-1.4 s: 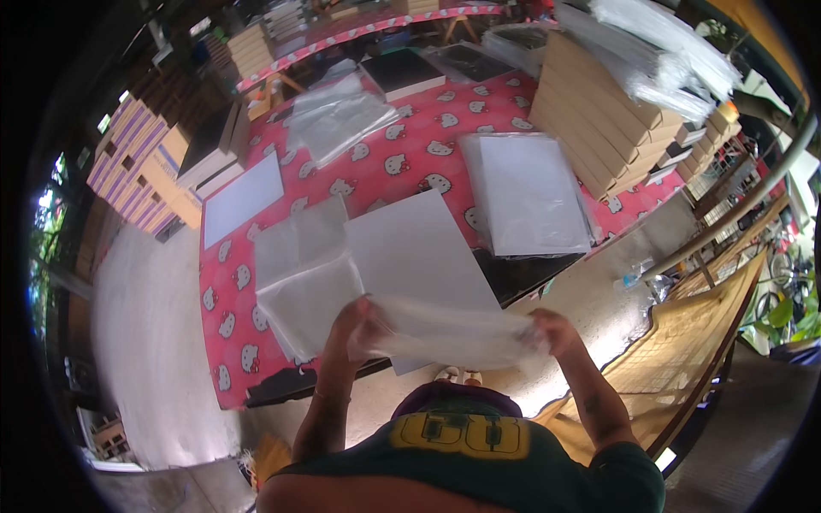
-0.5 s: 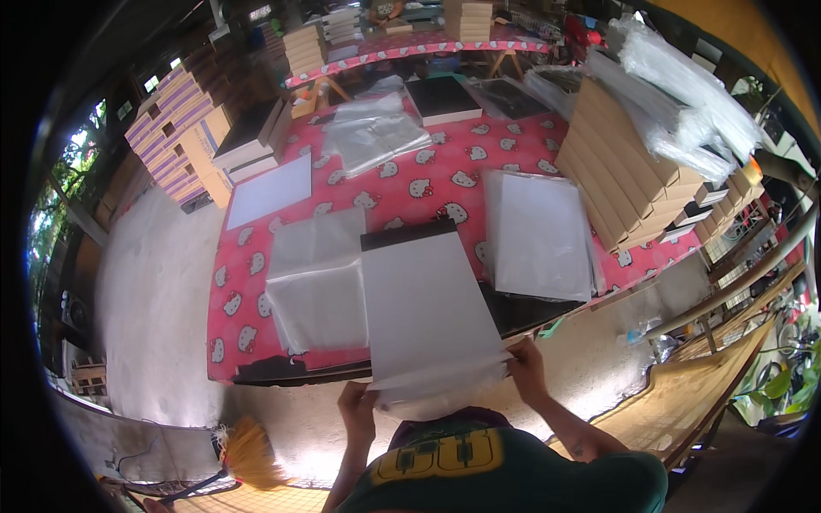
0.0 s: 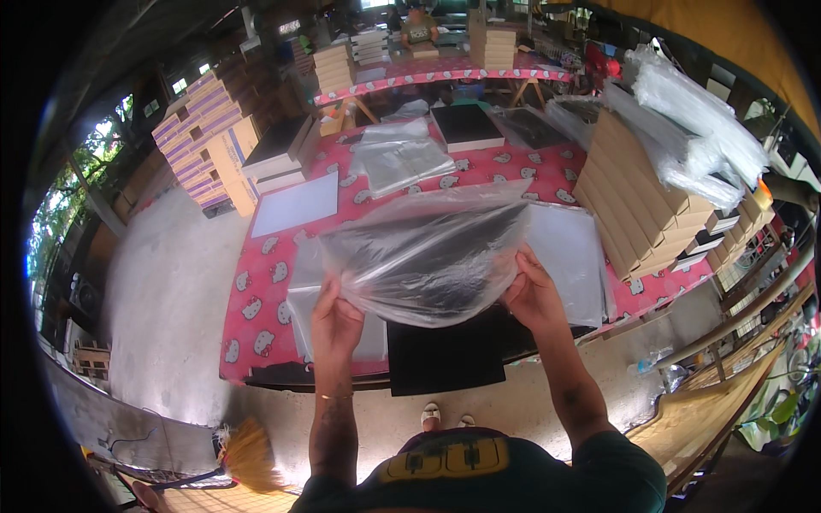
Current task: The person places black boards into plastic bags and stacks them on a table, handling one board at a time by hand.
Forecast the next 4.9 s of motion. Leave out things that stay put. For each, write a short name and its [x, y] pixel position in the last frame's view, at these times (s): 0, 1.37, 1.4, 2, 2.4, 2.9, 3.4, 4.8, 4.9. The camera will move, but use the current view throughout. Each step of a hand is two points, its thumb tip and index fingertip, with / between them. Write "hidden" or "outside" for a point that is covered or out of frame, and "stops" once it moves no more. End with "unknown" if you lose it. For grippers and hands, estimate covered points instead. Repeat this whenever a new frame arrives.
black and white board: [430, 253] [552, 262] stops
clear plastic bag: [430, 256] [552, 264] stops
clear plastic bag: hidden [338, 298] [341, 296] [350, 321] [374, 331] [436, 326] [454, 360] [465, 380] [494, 375]
left hand: [331, 285]/[337, 265] [353, 343]/[352, 340] [348, 349]/[347, 347] [407, 338]/[404, 332] [421, 337]/[418, 336] [397, 332]/[387, 326] [433, 350]/[434, 307] [406, 358]/[418, 358] [431, 409]/[426, 412]
right hand: [524, 259]/[511, 242] [607, 304]/[613, 300] [610, 304]/[617, 302] [425, 331]/[416, 332] [446, 341]/[434, 339] [495, 315]/[482, 312] [478, 365]/[471, 355] [544, 336]/[525, 341] [575, 293]/[552, 307]

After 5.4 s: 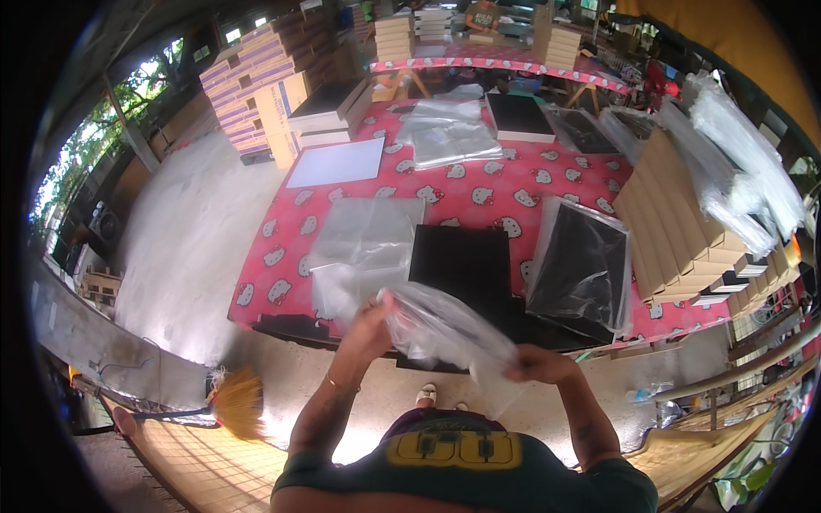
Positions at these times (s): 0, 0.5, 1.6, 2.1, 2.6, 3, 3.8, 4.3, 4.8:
black and white board: [463, 273] [463, 273] [469, 303] [457, 228] [567, 221] [590, 261] [600, 271] [607, 262] [596, 271]
clear plastic bag: [449, 333] [458, 352] [470, 307] [457, 228] [566, 224] [590, 261] [600, 271] [607, 262] [597, 271]
left hand: [392, 290]/[412, 299] [391, 342]/[404, 342] [338, 286]/[366, 267] [384, 288]/[389, 286] [492, 268]/[492, 273] [529, 282]/[532, 283] [528, 288]/[527, 287] [545, 290]/[543, 281] [532, 313]/[531, 299]
right hand: [507, 378]/[493, 367] [529, 376]/[512, 376] [593, 296]/[577, 266] [515, 291]/[511, 286] [600, 297]/[601, 291] [615, 319]/[621, 304] [615, 320]/[628, 312] [637, 321]/[643, 321] [613, 342]/[618, 343]

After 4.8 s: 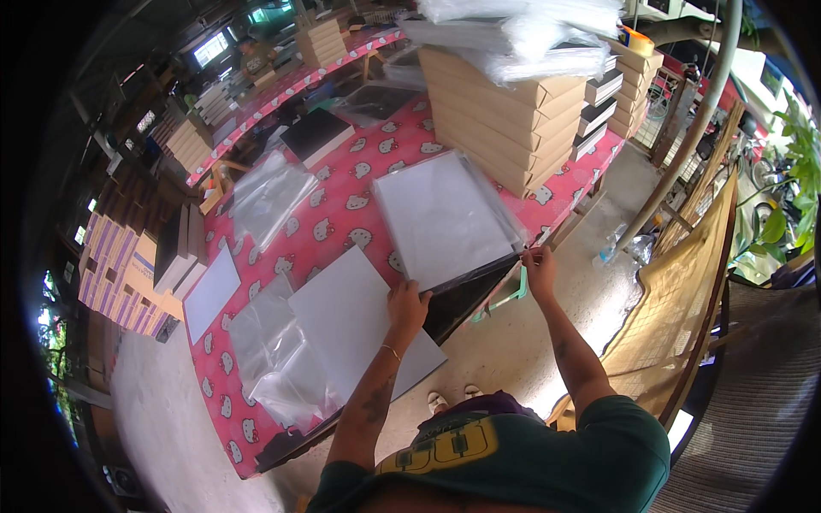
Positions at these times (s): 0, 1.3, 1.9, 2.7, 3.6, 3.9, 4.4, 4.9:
black and white board: [445, 219] [444, 220] [439, 221] [437, 219] [415, 228] [393, 245] stops
clear plastic bag: [445, 219] [444, 220] [439, 221] [437, 219] [415, 228] [393, 245] stops
clear plastic bag: hidden hidden hidden hidden [284, 385] [278, 381] [331, 392] [351, 323]
left hand: [428, 293]/[417, 283] [427, 291]/[423, 287] [423, 294]/[419, 289] [424, 291]/[419, 277] [314, 402]/[297, 385] [283, 396]/[281, 397] [291, 400]/[297, 405] [290, 376]/[271, 363]
right hand: [521, 255]/[527, 251] [530, 259]/[531, 247] [530, 263]/[534, 260] [501, 258]/[520, 236] [488, 269]/[493, 256] [360, 404]/[361, 407] [340, 365]/[330, 367] [343, 343]/[337, 326]

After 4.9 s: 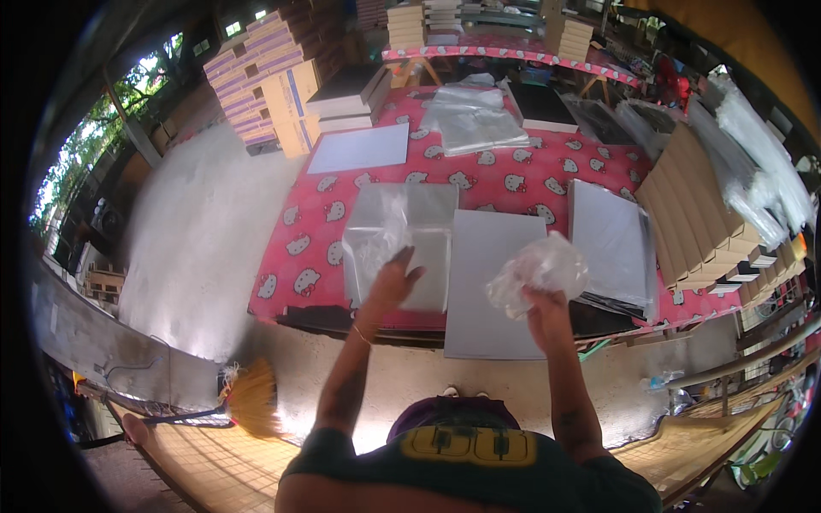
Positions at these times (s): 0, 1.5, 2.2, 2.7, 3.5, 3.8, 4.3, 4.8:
clear plastic bag: [539, 273] [473, 294] [468, 307] [475, 323] [490, 244] [502, 332] [497, 349] [482, 347]
clear plastic bag: [385, 237] [406, 246] stops
left hand: [422, 269]/[413, 245] [475, 302]/[461, 289] [394, 290]/[393, 294] [454, 299]/[478, 282] [425, 299]/[415, 276] [436, 315]/[430, 316] [450, 340]/[459, 335] [422, 305]/[433, 315]
right hand: [532, 283]/[531, 266] [503, 303]/[502, 287] [559, 301]/[543, 279] [515, 310]/[512, 302] [561, 319]/[562, 315] [602, 299]/[579, 296] [572, 329]/[550, 338] [542, 375]/[533, 379]

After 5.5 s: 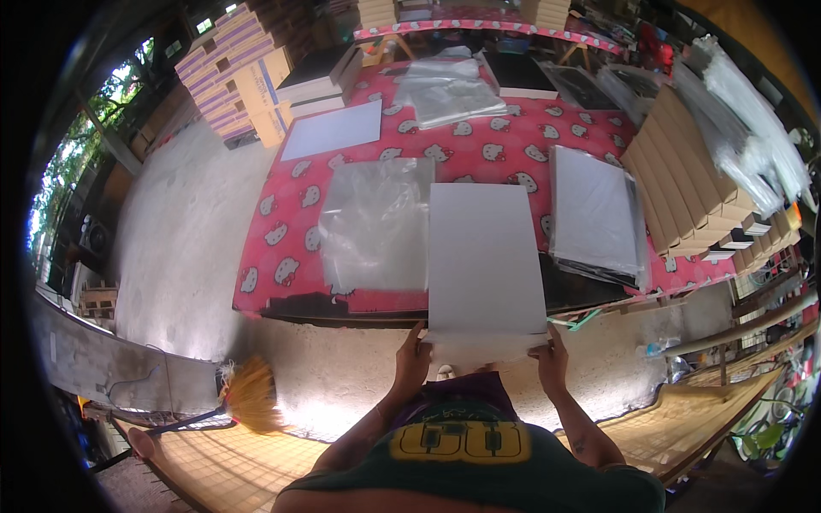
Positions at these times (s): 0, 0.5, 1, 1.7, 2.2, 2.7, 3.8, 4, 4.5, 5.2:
black and white board: [485, 263] [480, 281] [490, 197] [509, 172] [600, 182] [606, 213] [623, 211] stops
clear plastic bag: [485, 349] [482, 345] [490, 200] [509, 174] [601, 182] [606, 213] [623, 211] stops
clear plastic bag: [376, 227] [376, 227] [376, 227] [376, 227] [376, 227] [376, 227] [472, 243] [498, 253] [497, 268] [485, 272]
left hand: [428, 347]/[424, 325] [404, 330]/[405, 312] [367, 215]/[381, 198] [434, 261]/[428, 258] [536, 218]/[540, 214] [559, 253]/[563, 249] [462, 243]/[455, 236] [461, 244]/[456, 242] [463, 223]/[449, 205] [459, 252]/[454, 255]
right hand: [542, 346]/[545, 326] [569, 343]/[562, 327] [600, 226]/[588, 210] [551, 270]/[557, 262] [636, 245]/[634, 238] [637, 273]/[639, 268] [498, 246]/[484, 249] [559, 236]/[546, 217] [534, 260]/[528, 259] [531, 283]/[522, 274]

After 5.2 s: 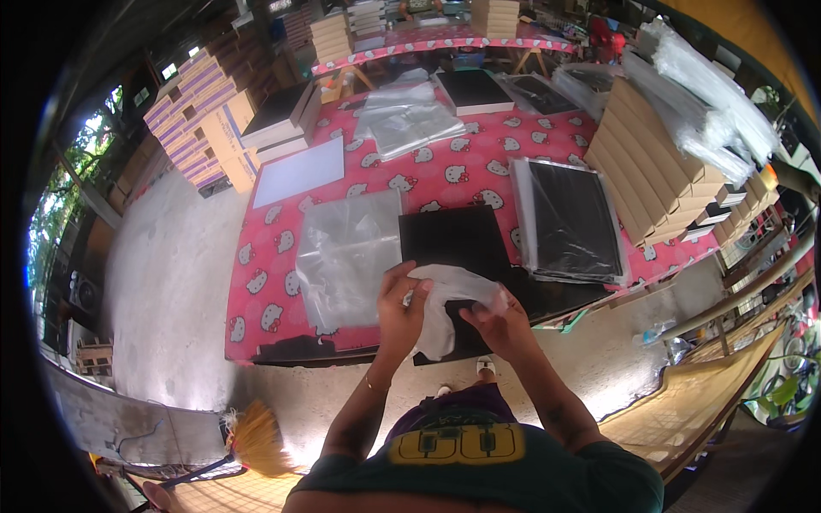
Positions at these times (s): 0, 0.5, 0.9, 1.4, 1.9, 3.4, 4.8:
black and white board: [455, 263] [455, 263] [455, 263] [455, 263] [455, 263] [455, 263] [461, 285]
clear plastic bag: [449, 301] [459, 294] [471, 329] [477, 308] [466, 253] [464, 372] [500, 368]
left hand: [427, 282]/[423, 285] [372, 288]/[369, 285] [452, 311]/[460, 275] [433, 305]/[444, 299] [398, 300]/[374, 256] [386, 356]/[403, 355] [444, 377]/[439, 368]
right hand: [501, 301]/[492, 294] [542, 282]/[526, 263] [495, 316]/[493, 310] [522, 284]/[520, 275] [542, 291]/[553, 274] [541, 368]/[532, 371] [559, 347]/[559, 333]

